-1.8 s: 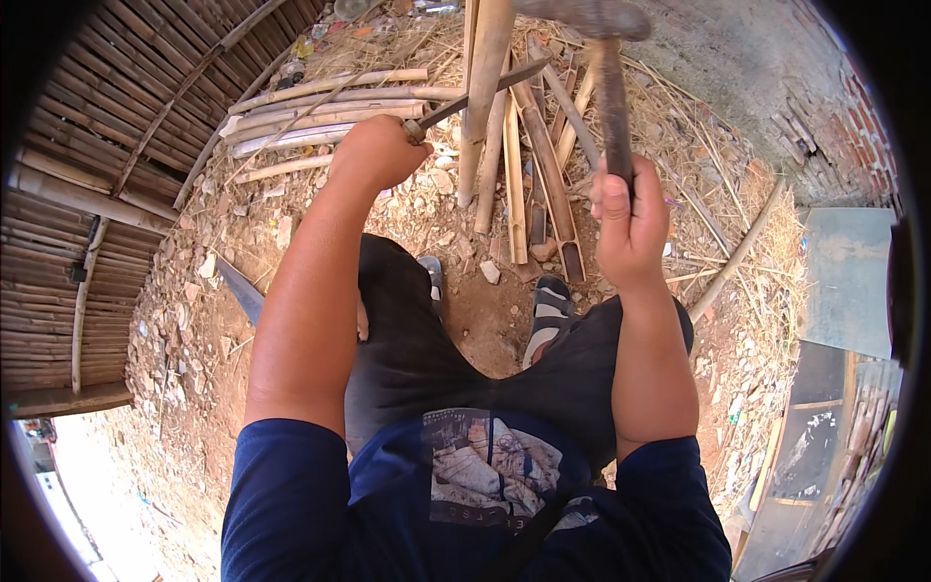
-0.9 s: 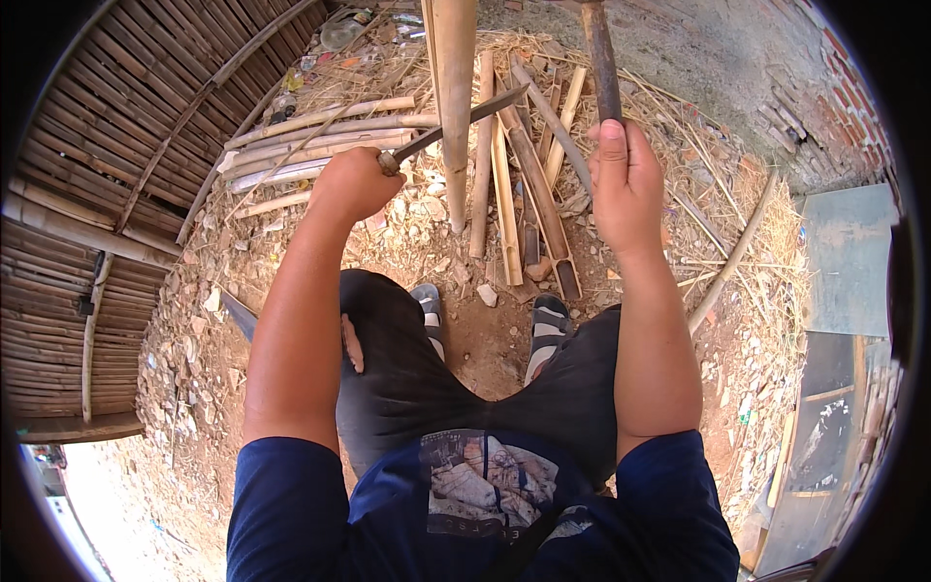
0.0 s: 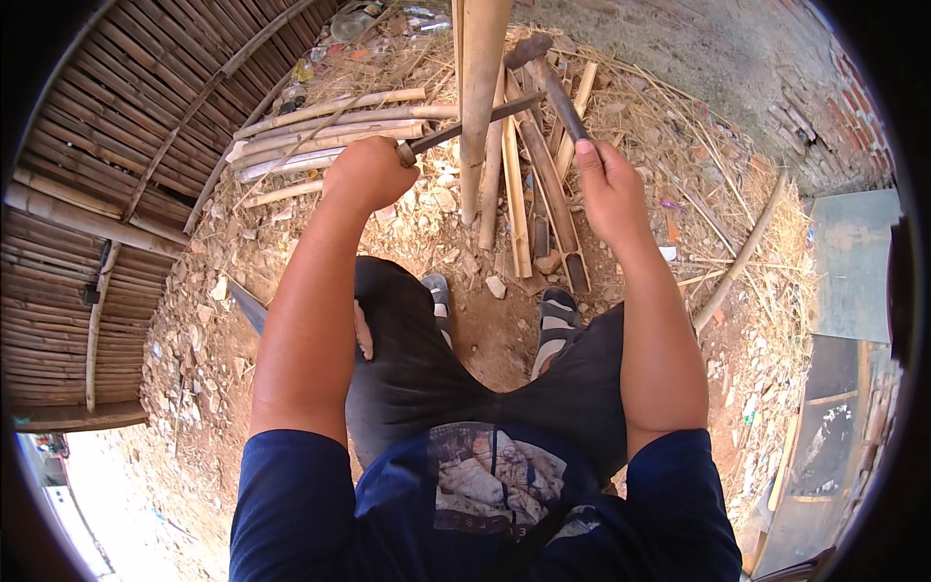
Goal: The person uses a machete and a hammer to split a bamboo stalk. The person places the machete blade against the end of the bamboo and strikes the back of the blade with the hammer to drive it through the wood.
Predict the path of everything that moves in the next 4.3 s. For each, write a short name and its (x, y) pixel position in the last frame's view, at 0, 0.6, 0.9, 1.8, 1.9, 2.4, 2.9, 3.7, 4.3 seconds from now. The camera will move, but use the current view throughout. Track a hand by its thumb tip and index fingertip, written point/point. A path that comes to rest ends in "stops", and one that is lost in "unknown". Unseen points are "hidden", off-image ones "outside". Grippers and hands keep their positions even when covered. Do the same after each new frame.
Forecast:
machete: (448, 134) (441, 131) (443, 126) (449, 130) (444, 129) (437, 127) (440, 131) (428, 132) (431, 134)
hammer: (556, 92) (579, 79) (548, 126) (547, 127) (543, 126) (538, 128) (548, 125) (547, 109) (571, 87)
long partly split bamboo stalk: (477, 99) (469, 107) (469, 106) (476, 115) (471, 111) (461, 112) (465, 116) (450, 115) (455, 122)
left hand: (410, 171)/(391, 165) (407, 168)/(388, 164) (406, 166)/(389, 159) (405, 163)/(391, 160) (403, 166)/(389, 162) (407, 164)/(384, 160) (401, 164)/(384, 159) (394, 166)/(371, 164) (392, 168)/(376, 163)
right hand: (583, 141)/(582, 167) (602, 136)/(591, 164) (567, 153)/(574, 173) (566, 152)/(572, 169) (557, 157)/(565, 179) (552, 160)/(566, 183) (561, 154)/(570, 174) (574, 150)/(582, 176) (578, 133)/(577, 160)

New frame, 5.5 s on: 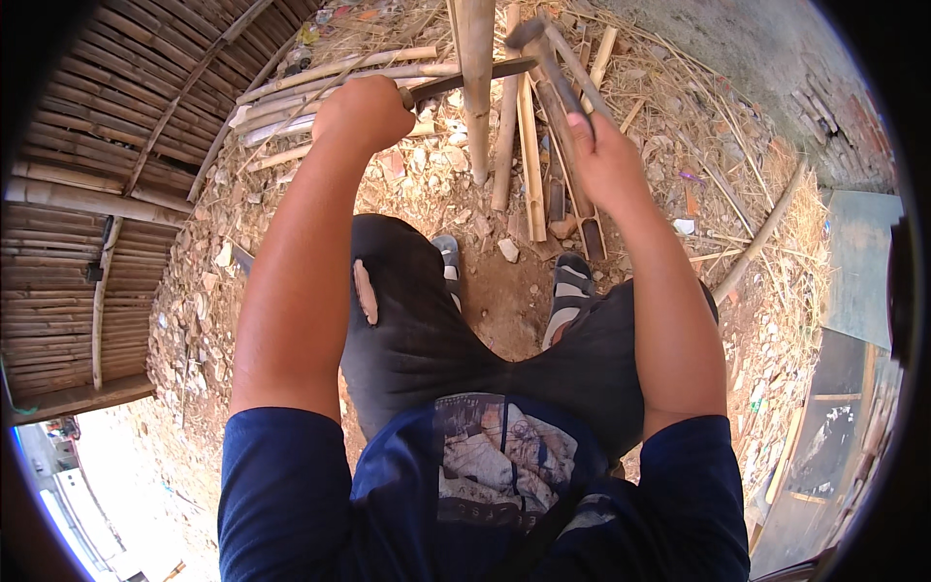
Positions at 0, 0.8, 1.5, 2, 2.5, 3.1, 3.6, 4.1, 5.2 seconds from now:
machete: (447, 84) (438, 87) (444, 82) (433, 86) (434, 85) (425, 85) (425, 84) (438, 80) (451, 79)
hammer: (560, 80) (575, 40) (636, 47) (637, 40) (639, 35) (624, 36) (616, 39) (609, 38) (644, 38)
long partly split bamboo stalk: (476, 79) (464, 74) (472, 80) (460, 81) (461, 79) (452, 79) (453, 84) (465, 82) (477, 78)
left hand: (400, 117)/(390, 111) (390, 120)/(382, 113) (391, 114)/(384, 108) (383, 116)/(374, 110) (381, 113)/(375, 109) (372, 115)/(367, 110) (375, 111)/(369, 106) (391, 106)/(380, 101) (395, 100)/(389, 95)
right hand: (578, 110)/(586, 133) (594, 89)/(591, 117) (603, 92)/(596, 116) (604, 86)/(596, 107) (625, 79)/(605, 106) (615, 83)/(606, 115) (602, 82)/(596, 109) (609, 80)/(595, 110) (612, 86)/(600, 112)

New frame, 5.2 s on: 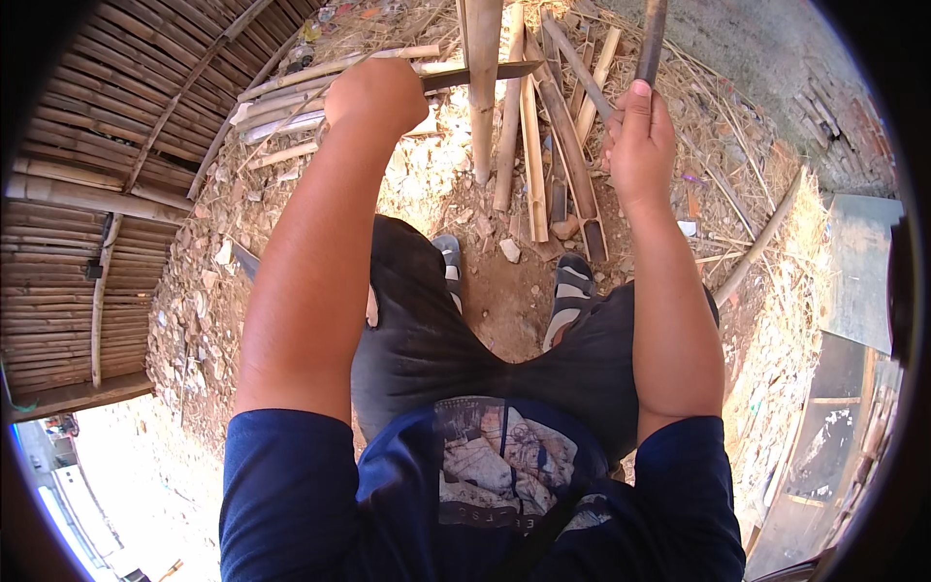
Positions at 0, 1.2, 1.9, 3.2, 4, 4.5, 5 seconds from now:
machete: (457, 77) (453, 75) (431, 75) (430, 74) (477, 60) (479, 60) (467, 61)
hammer: (652, 39) (579, 72) (634, 41) (547, 95) (605, 64) (678, 49) (594, 35)
long partly split bamboo stalk: (483, 77) (480, 81) (459, 78) (458, 75) (505, 59) (506, 59) (494, 59)
left hand: (400, 97)/(394, 92) (398, 100)/(387, 90) (372, 96)/(367, 89) (376, 92)/(370, 86) (432, 89)/(402, 73) (443, 90)/(400, 69) (430, 93)/(393, 82)
right hand: (620, 87)/(606, 113) (583, 113)/(584, 132) (616, 83)/(609, 109) (556, 123)/(565, 143) (611, 107)/(604, 130) (657, 98)/(630, 107) (580, 100)/(575, 115)

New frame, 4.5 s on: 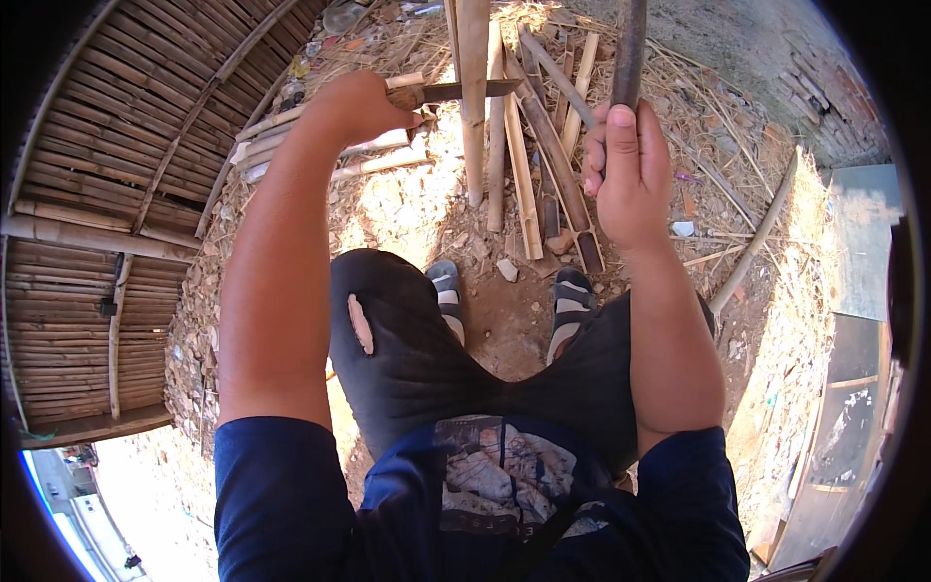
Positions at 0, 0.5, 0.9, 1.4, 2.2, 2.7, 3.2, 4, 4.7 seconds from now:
machete: (447, 92) (435, 94) (425, 100) (439, 105) (417, 109) (410, 113) (405, 113) (416, 120) (428, 118)
hammer: (628, 52) (544, 54) (532, 56) (540, 57) (474, 88) (473, 87) (485, 80) (456, 125) (498, 77)
long partly split bamboo stalk: (473, 87) (461, 89) (451, 96) (467, 100) (444, 106) (439, 108) (432, 107) (444, 108) (456, 108)
left hand: (414, 127)/(374, 109) (404, 130)/(369, 122) (399, 139)/(360, 136) (411, 148)/(376, 134) (384, 150)/(357, 143) (376, 157)/(355, 152) (369, 160)/(351, 157) (379, 158)/(364, 150) (403, 164)/(377, 161)
right hand: (611, 109)/(589, 121) (535, 124)/(538, 137) (536, 118)/(534, 133) (539, 117)/(541, 132) (504, 136)/(517, 154) (497, 140)/(515, 157) (506, 135)/(523, 151) (481, 166)/(503, 176) (497, 142)/(515, 151)

